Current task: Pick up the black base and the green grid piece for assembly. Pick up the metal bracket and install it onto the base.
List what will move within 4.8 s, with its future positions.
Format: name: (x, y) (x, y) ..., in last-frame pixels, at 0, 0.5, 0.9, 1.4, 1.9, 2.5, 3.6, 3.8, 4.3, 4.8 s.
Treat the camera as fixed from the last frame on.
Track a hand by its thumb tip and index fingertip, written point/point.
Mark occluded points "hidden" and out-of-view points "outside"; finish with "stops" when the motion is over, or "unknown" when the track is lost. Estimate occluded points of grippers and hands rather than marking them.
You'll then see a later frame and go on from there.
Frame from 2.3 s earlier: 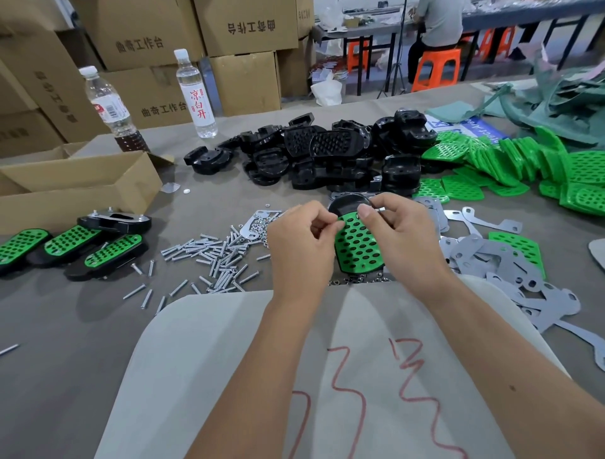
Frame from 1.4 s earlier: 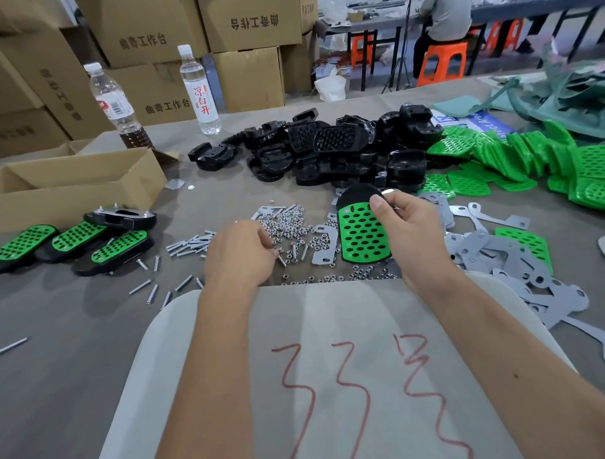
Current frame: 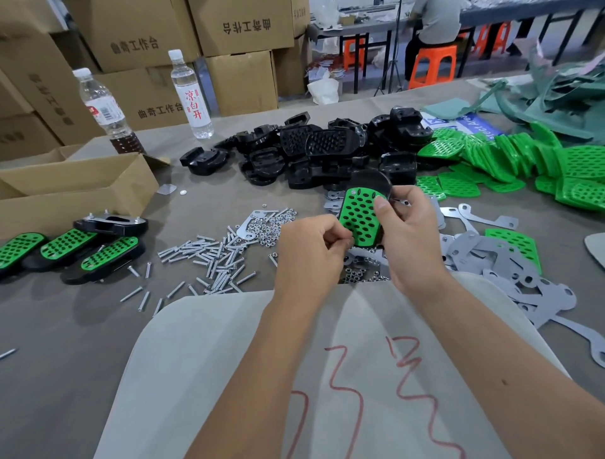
black pedal base with green grid: (365, 209) (363, 204) (365, 203) (354, 203) (357, 197) (345, 198) (295, 215) (299, 222) (273, 220) (274, 221)
left hand: (347, 245)/(350, 243) (354, 235)/(345, 231) (346, 219)/(338, 215) (336, 220)/(328, 218) (330, 212)/(319, 212) (354, 207)/(340, 185) (297, 220)/(293, 204) (300, 226)/(292, 213) (273, 217)/(262, 217) (274, 218)/(262, 218)
right hand: (376, 196)/(378, 192) (376, 195)/(378, 192) (384, 195)/(383, 194) (369, 204)/(371, 199) (370, 196)/(376, 197) (364, 189)/(357, 203) (372, 236)/(383, 216) (368, 233)/(381, 211) (379, 217)/(379, 214) (324, 259)/(326, 241)

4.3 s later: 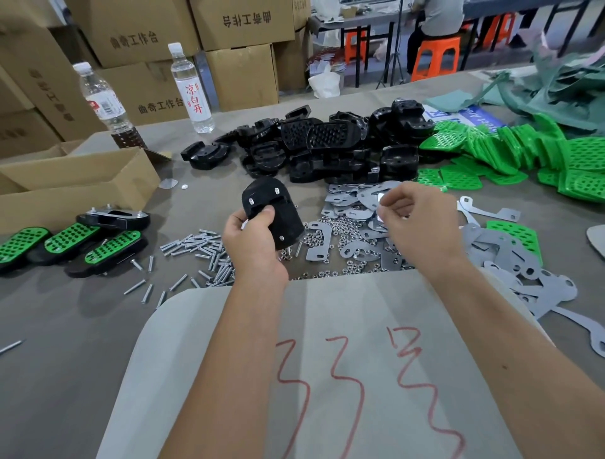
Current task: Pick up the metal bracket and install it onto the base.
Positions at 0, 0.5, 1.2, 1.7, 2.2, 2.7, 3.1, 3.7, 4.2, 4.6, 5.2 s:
black pedal base with green grid: (274, 213) (275, 214) (345, 223) (341, 223) (333, 222) (327, 221) (320, 221) (325, 222) (331, 220) (344, 215) (345, 215)
angled three-hole metal bracket: hidden hidden hidden (397, 207) (357, 208) (346, 219) (338, 219) (343, 219) (343, 213) (356, 206) (360, 205)
left hand: (275, 210)/(264, 209) (276, 211)/(264, 211) (344, 222)/(337, 216) (341, 222)/(335, 215) (331, 218)/(322, 214) (326, 213)/(315, 212) (319, 215)/(309, 212) (323, 214)/(312, 212) (330, 215)/(319, 212) (343, 217)/(341, 196) (340, 217)/(341, 190)
right hand: (381, 210)/(381, 206) (325, 252)/(327, 234) (410, 203)/(427, 216) (409, 158)/(394, 180) (354, 202)/(359, 189) (340, 209)/(354, 200) (338, 216)/(351, 203) (342, 216)/(353, 207) (341, 214)/(341, 238) (356, 204)/(354, 225) (358, 202)/(355, 224)

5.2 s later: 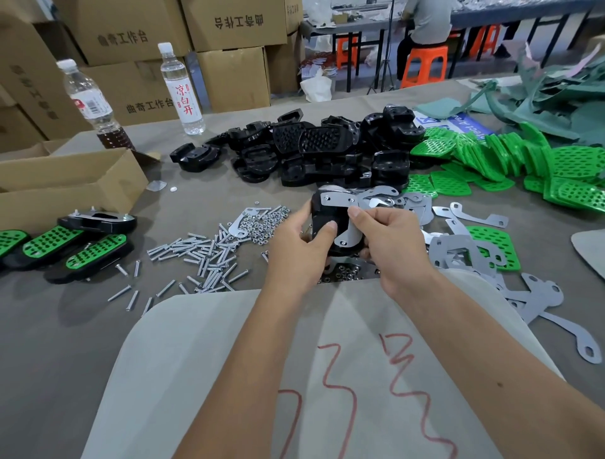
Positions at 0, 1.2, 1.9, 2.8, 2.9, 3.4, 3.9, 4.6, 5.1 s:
black pedal base with green grid: (337, 221) (326, 221) (328, 220) (331, 219) (331, 221) (329, 219) (332, 208) (372, 189) (359, 204)
angled three-hole metal bracket: (353, 210) (340, 214) (343, 217) (346, 216) (346, 216) (345, 215) (349, 205) (389, 186) (375, 200)
curved two-hole metal bracket: hidden hidden hidden hidden hidden hidden (331, 261) (313, 236) (296, 204)
left hand: (332, 222)/(334, 195) (322, 212)/(322, 212) (331, 210)/(323, 212) (324, 213)/(318, 209) (324, 214)/(320, 210) (322, 211)/(317, 208) (319, 202)/(318, 197) (299, 231)/(297, 240) (296, 220)/(282, 222)
right hand: (351, 207)/(347, 229) (335, 212)/(344, 202) (340, 216)/(329, 207) (341, 214)/(332, 206) (341, 214)/(332, 208) (340, 213)/(333, 206) (338, 216)/(337, 192) (372, 197)/(381, 181) (361, 206)/(367, 194)

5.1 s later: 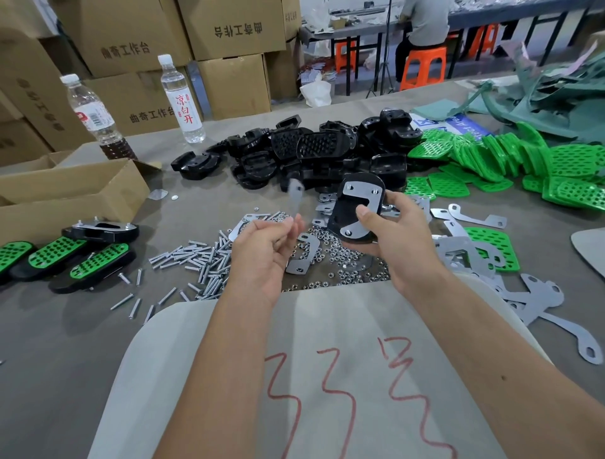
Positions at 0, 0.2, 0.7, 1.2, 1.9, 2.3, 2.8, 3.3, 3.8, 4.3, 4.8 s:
black pedal base with green grid: (356, 208) (355, 209) (354, 212) (354, 213) (338, 226) (336, 231) (333, 225) (338, 230) (337, 235) (340, 227) (312, 219)
angled three-hole metal bracket: (372, 203) (371, 204) (370, 208) (368, 212) (349, 223) (348, 226) (342, 221) (349, 222) (350, 225) (352, 218) (327, 209)
curved two-hole metal bracket: (293, 210) (301, 218) (299, 224) (329, 236) (328, 242) (326, 241) (323, 231) (325, 246) (322, 249) (329, 244) (302, 236)
left hand: (294, 226)/(280, 228) (307, 227)/(292, 221) (297, 225)/(293, 209) (327, 231)/(326, 223) (327, 230)/(315, 229) (323, 231)/(311, 221) (327, 230)/(310, 225) (330, 236)/(313, 234) (327, 241)/(306, 235) (334, 229)/(326, 224) (309, 220)/(307, 219)
right hand: (358, 210)/(364, 198) (355, 212)/(362, 199) (349, 213)/(347, 198) (348, 218)/(345, 201) (344, 221)/(331, 210) (341, 223)/(333, 212) (338, 218)/(329, 205) (342, 213)/(330, 205) (342, 216)/(331, 211) (346, 210)/(331, 200) (336, 212)/(327, 198)

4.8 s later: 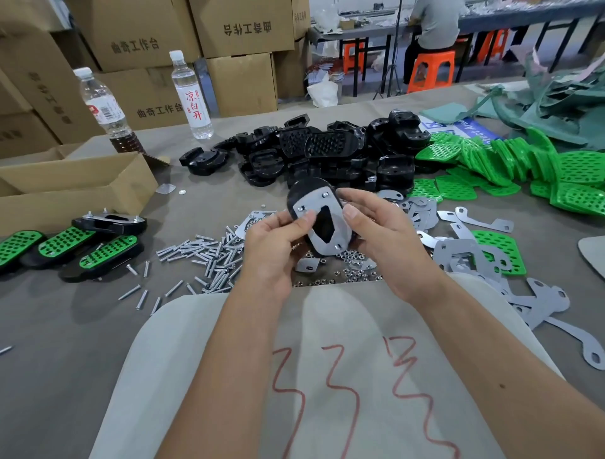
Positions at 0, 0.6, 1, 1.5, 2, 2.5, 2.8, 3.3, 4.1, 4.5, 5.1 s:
black pedal base with green grid: (320, 217) (284, 223) (312, 237) (325, 243) (326, 244) (317, 238) (316, 238) (320, 240) (319, 244) (326, 243) (283, 233)
angled three-hole metal bracket: (335, 208) (297, 215) (328, 231) (340, 238) (340, 239) (333, 232) (331, 232) (330, 233) (329, 232) (331, 224) (298, 226)
curved two-hole metal bracket: (310, 234) (277, 237) (300, 249) (310, 259) (313, 260) (305, 252) (304, 252) (307, 256) (312, 265) (321, 267) (279, 248)
small steel nut: hidden hidden (338, 222) (335, 226) (342, 227) (339, 219) (337, 220) (332, 220) hidden hidden (287, 213)
left hand: (317, 218)/(315, 217) (280, 214)/(281, 217) (312, 220)/(308, 225) (327, 226)/(324, 230) (328, 226)/(324, 230) (318, 220)/(313, 226) (316, 221)/(310, 228) (328, 219)/(317, 223) (328, 222)/(312, 231) (331, 221)/(316, 229) (282, 217)/(268, 229)
right hand: (344, 211)/(335, 196) (330, 277)/(336, 277) (337, 225)/(342, 217) (337, 227)/(340, 223) (341, 231)/(347, 229) (344, 217)/(363, 244) (359, 203)/(389, 245) (340, 223)/(343, 230) (334, 226)/(343, 230) (346, 218)/(349, 232) (322, 276)/(323, 274)

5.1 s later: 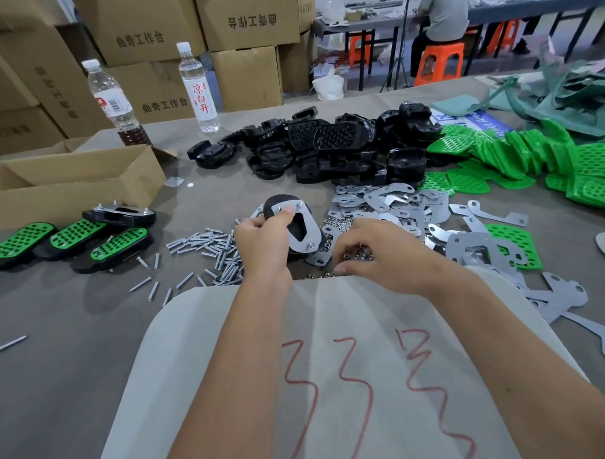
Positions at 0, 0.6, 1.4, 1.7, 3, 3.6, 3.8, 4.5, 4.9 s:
black pedal base with green grid: (293, 225) (301, 228) (334, 241) (340, 241) (346, 239) stops
angled three-hole metal bracket: (308, 219) (316, 220) (352, 237) (358, 243) (364, 244) (359, 239) (356, 238) hidden hidden
curved two-hole metal bracket: (289, 240) (296, 241) (314, 247) (324, 252) (333, 253) (329, 249) (327, 247) (340, 261) (342, 262)
small steel nut: hidden (346, 241) (349, 212) (334, 215) (338, 217) (340, 216) (337, 214) hidden hidden
left hand: (292, 210)/(278, 222) (303, 216)/(288, 218) (326, 234)/(333, 232) (339, 232)/(345, 226) (348, 235)/(350, 225) (341, 233)/(340, 223) (340, 230)/(337, 222) (343, 223)/(342, 218) (346, 224)/(342, 219)
right hand: (333, 269)/(334, 267) (350, 241)/(354, 245) (352, 218)/(351, 211) (337, 217)/(337, 212) (341, 216)/(354, 220) (344, 215)/(353, 224) (342, 216)/(342, 216) (347, 205)/(351, 217) (348, 203)/(357, 213)

